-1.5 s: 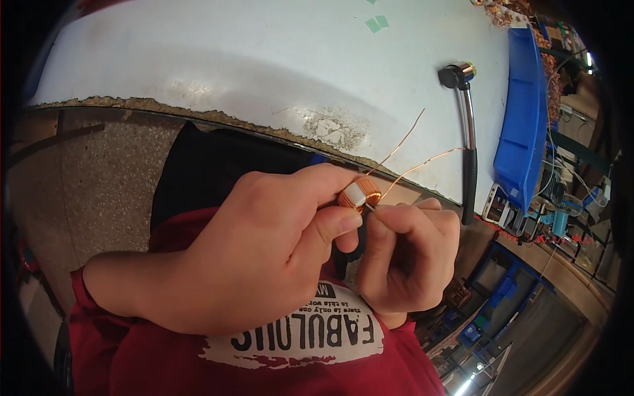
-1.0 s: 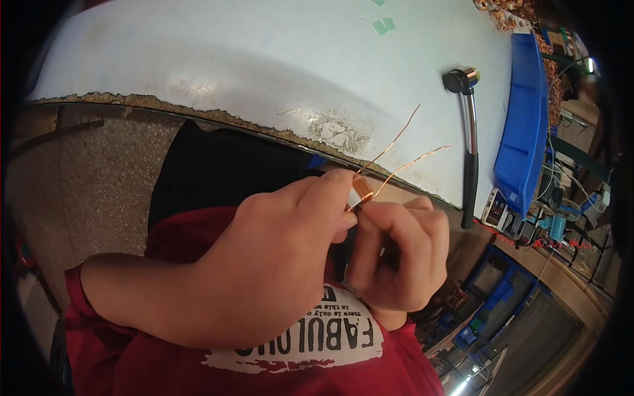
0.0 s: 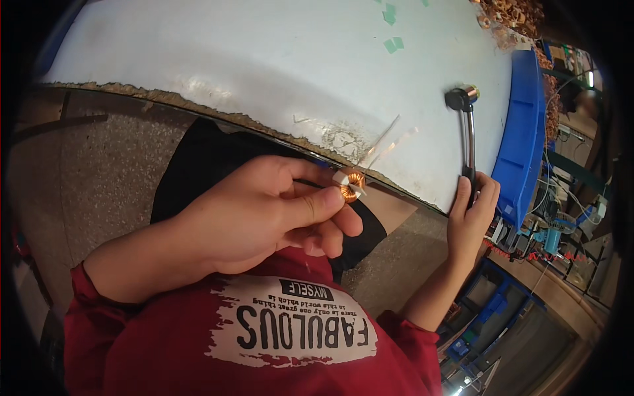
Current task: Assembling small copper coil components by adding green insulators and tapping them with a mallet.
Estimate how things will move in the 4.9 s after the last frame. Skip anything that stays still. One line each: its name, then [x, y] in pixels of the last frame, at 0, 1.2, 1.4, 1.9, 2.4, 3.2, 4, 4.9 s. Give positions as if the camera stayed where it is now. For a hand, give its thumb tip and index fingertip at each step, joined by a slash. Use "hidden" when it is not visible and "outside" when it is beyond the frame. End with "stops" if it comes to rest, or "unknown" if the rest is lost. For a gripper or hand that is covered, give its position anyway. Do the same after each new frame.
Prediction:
copper wire coil with leads: [350, 185] [358, 147] [361, 148] [361, 146] [363, 146] [358, 146] [360, 185] [383, 175]
mallet with black handle: [469, 153] [435, 193] [512, 244] [522, 280] [483, 217] [428, 200] [451, 132] [448, 140]
left hand: [336, 198]/[357, 199] [345, 158]/[363, 166] [345, 157]/[362, 167] [346, 159]/[364, 174] [348, 154]/[365, 168] [351, 155]/[361, 177] [340, 191]/[347, 192] [365, 201]/[379, 177]
right hand: [474, 186]/[483, 171] [429, 234]/[430, 236] [472, 257]/[453, 249] [489, 280]/[464, 260] [450, 237]/[437, 237] [427, 216]/[437, 211] [451, 165]/[462, 170] [394, 192]/[397, 158]

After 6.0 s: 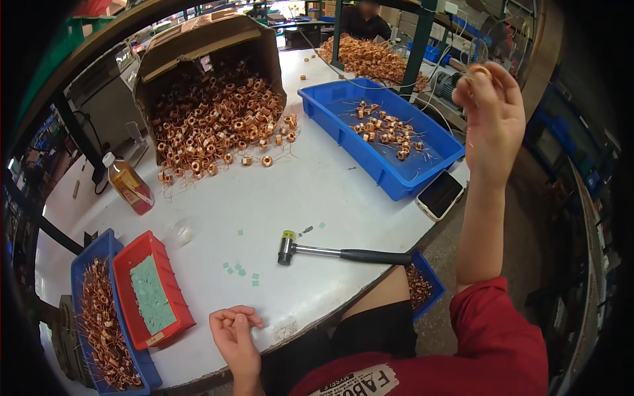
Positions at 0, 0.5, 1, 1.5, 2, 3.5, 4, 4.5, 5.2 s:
copper wire coil with leads: [266, 160] [266, 160] [267, 212] [272, 298] [304, 339] [320, 350] [294, 342] [298, 339] [305, 340]
right hand: [487, 78]/[476, 67] [358, 90]/[361, 87] [267, 157]/[266, 150] [275, 311]/[267, 278] [307, 320]/[296, 285] [296, 301]/[296, 318] [368, 373]/[343, 351] [343, 381]/[335, 372] [310, 293]/[306, 310]

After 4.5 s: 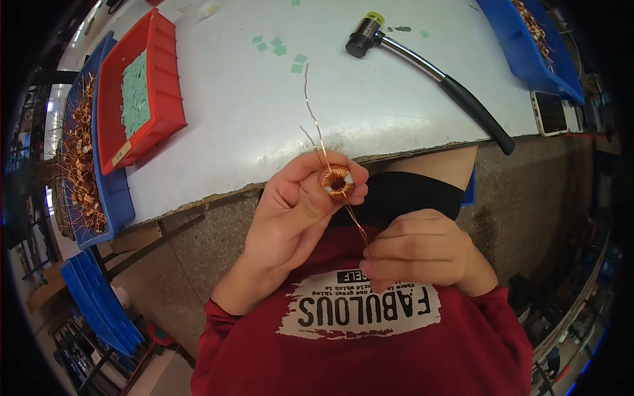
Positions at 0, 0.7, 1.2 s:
copper wire coil with leads: [337, 182] [346, 187] [355, 209]
left hand: [323, 193]/[343, 154] [357, 201]/[340, 154] [366, 225]/[319, 198]
right hand: [373, 276]/[371, 261] [392, 111]/[371, 137] [360, 147]/[362, 161]

